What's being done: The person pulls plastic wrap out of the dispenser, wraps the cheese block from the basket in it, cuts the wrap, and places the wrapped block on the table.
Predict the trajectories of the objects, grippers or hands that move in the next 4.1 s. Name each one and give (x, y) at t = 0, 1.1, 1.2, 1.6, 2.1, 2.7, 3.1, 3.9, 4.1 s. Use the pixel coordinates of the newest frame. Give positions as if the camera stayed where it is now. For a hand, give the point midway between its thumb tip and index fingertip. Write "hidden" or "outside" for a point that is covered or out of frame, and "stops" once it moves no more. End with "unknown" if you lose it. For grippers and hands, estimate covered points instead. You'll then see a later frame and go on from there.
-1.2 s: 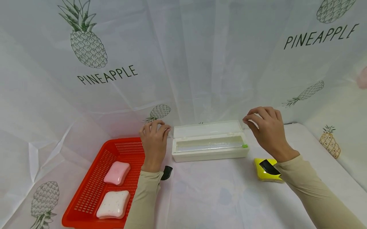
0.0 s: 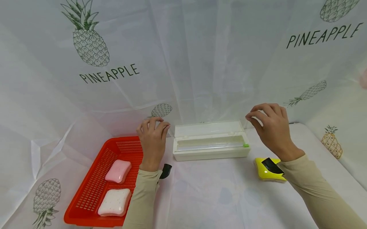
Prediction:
clear plastic wrap sheet: (208, 134) (209, 131) (209, 132) (210, 131) (210, 131) (212, 136) (215, 153) (217, 182) (217, 183)
left hand: (169, 125) (167, 122) (167, 122) (166, 121) (166, 120) (166, 132) (169, 167) (182, 216) (183, 222)
right hand: (252, 119) (254, 115) (254, 114) (256, 113) (258, 111) (266, 124) (274, 158) (261, 221) (258, 222)

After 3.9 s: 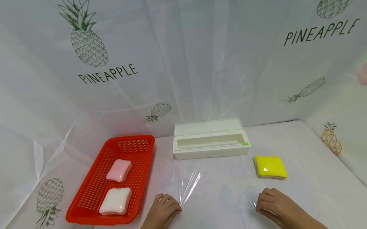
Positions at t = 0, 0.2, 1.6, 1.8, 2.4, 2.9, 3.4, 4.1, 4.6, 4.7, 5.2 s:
white cheese block: (115, 201) (115, 201) (118, 200) (118, 200) (118, 201) (117, 201) (120, 182) (207, 189) (221, 196) (220, 196) (217, 191)
left hand: (182, 214) (184, 220) (120, 200) (115, 205) (115, 203) (114, 203) (114, 186) (203, 188) (220, 195) (220, 195) (206, 197)
right hand: (261, 217) (258, 219) (253, 225) (253, 226) (253, 227) (254, 227) (253, 224) (257, 220) stops

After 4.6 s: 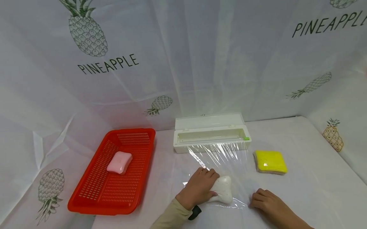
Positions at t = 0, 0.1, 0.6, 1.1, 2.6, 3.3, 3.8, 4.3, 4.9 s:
white cheese block: (220, 190) (220, 190) (217, 185) (217, 185) (216, 174) (214, 160) (213, 157) stops
clear plastic wrap sheet: (217, 172) (217, 172) (216, 173) (216, 173) (214, 164) (213, 156) (213, 155) (214, 155) (216, 156)
left hand: (219, 189) (219, 189) (205, 191) (191, 204) (210, 176) (214, 166) (214, 163) (214, 160) (221, 159)
right hand: (256, 213) (255, 213) (256, 212) (255, 204) (225, 174) (221, 154) (219, 159) (220, 159) (247, 154)

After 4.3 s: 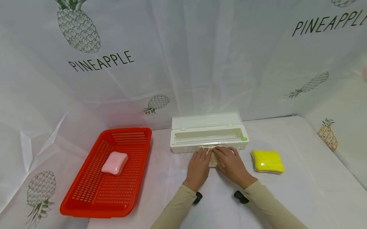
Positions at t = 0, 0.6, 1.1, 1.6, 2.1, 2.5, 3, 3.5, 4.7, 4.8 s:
green sliding cutter: (244, 139) (244, 139) (244, 139) (243, 137) (242, 137) (239, 137) (237, 138) (220, 140) (172, 143) (173, 143)
left hand: (212, 160) (219, 159) (241, 144) (246, 138) (245, 138) (242, 139) (237, 139) (221, 142) (172, 144) (173, 143)
right hand: (218, 159) (245, 154) (249, 142) (246, 140) stops

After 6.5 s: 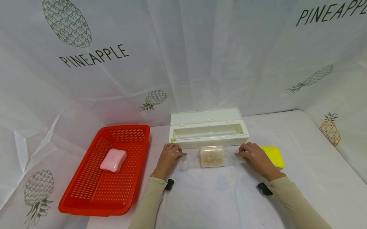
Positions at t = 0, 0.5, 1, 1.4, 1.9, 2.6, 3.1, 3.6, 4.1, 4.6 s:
white cheese block: (212, 156) (214, 156) (218, 170) (220, 171) (219, 170) (220, 173) (219, 171) (219, 170) (220, 175) (221, 177)
clear plastic wrap sheet: (211, 156) (214, 156) (218, 171) (220, 172) (218, 170) (218, 170) (218, 168) (218, 167) (219, 172) (220, 174)
left hand: (185, 157) (189, 154) (196, 156) (203, 168) (220, 189) (221, 186) (218, 179) (220, 180) (220, 188) (220, 186)
right hand: (242, 158) (243, 165) (244, 197) (243, 186) (229, 191) (227, 178) (229, 176) (225, 184) stops

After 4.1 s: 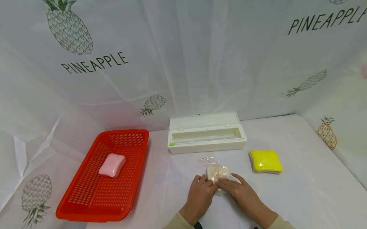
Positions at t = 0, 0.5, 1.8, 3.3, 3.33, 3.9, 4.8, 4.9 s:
white cheese block: (218, 179) (219, 181) (221, 184) (221, 192) (221, 192) (220, 191) (218, 188) (219, 187)
clear plastic wrap sheet: (217, 176) (218, 178) (221, 183) (221, 192) (221, 192) (220, 191) (218, 188) (219, 187)
left hand: (219, 192) (219, 190) (216, 173) (219, 197) (219, 197) (219, 196) (206, 184) (206, 185)
right hand: (225, 189) (223, 190) (227, 171) (224, 201) (224, 201) (224, 197) (219, 180) (221, 182)

